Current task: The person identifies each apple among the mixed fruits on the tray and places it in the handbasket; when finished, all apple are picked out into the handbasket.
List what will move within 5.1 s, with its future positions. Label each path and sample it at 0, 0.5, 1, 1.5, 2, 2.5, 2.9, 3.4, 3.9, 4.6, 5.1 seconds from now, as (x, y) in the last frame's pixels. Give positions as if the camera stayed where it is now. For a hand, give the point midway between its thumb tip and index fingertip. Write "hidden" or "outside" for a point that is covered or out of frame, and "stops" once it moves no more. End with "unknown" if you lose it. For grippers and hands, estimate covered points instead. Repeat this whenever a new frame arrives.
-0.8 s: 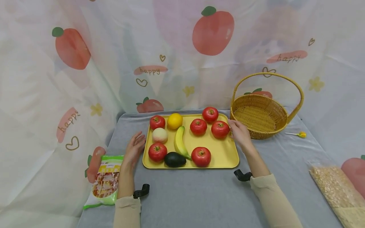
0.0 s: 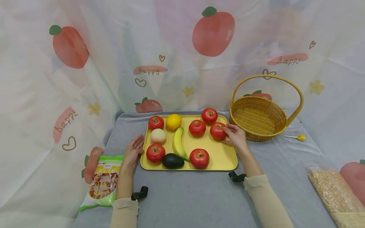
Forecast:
red apple: (218, 131) (218, 131) (218, 131) (218, 128) (221, 125) (225, 121) (228, 119) (234, 114) (237, 110) (239, 107) (241, 108)
right hand: (232, 125) (230, 126) (230, 126) (230, 123) (233, 120) (237, 116) (240, 114) (245, 108) (249, 103) (258, 98) (259, 100)

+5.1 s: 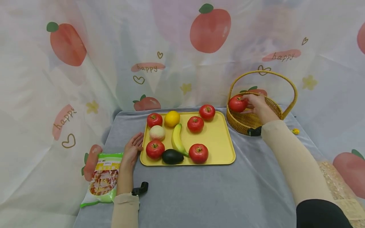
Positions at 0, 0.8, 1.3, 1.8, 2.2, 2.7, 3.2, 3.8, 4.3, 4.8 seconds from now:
right hand: (255, 96) (255, 98) (256, 100) (250, 100) (250, 98) (251, 92) (244, 94) (225, 109) (215, 125) (210, 136)

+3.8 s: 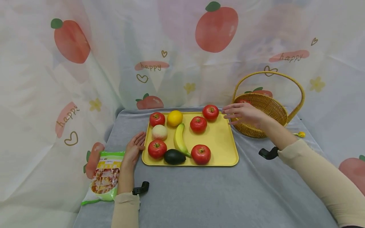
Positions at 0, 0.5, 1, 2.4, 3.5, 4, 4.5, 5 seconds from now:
red apple: (201, 155) (201, 155) (201, 155) (201, 155) (205, 149) (208, 145) (211, 139) (217, 131)
right hand: (230, 110) (219, 126) (214, 137) (207, 146) (212, 141) (215, 137) (219, 131) (225, 124)

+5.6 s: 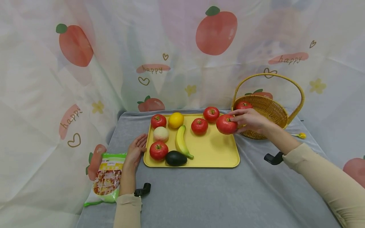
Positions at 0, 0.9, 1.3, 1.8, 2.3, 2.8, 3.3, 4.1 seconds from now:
red apple: (227, 124) (238, 116) (242, 114) (245, 113) (245, 113) (244, 115) (243, 115) (241, 114)
right hand: (235, 117) (246, 109) (250, 107) (254, 106) (254, 108) stops

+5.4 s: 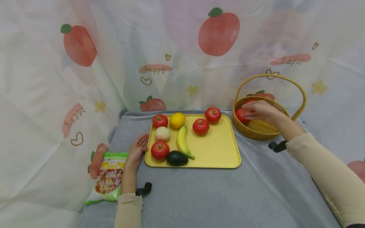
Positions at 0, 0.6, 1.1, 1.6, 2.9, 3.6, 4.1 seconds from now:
right hand: (248, 107) (233, 111) (223, 116) (217, 117) (206, 123) stops

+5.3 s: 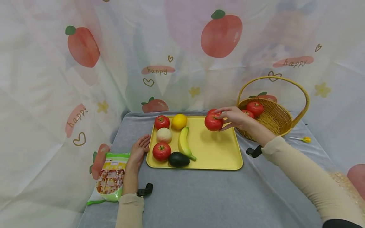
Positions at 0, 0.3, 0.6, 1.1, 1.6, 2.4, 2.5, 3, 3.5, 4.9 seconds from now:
red apple: (214, 122) (218, 120) (223, 119) (232, 118) (242, 117) (254, 119) (255, 120) (261, 123) (260, 127) (250, 124)
right hand: (222, 115) (225, 113) (231, 112) (240, 110) (249, 110) (261, 112) (262, 113) (267, 116) (265, 120) (258, 118)

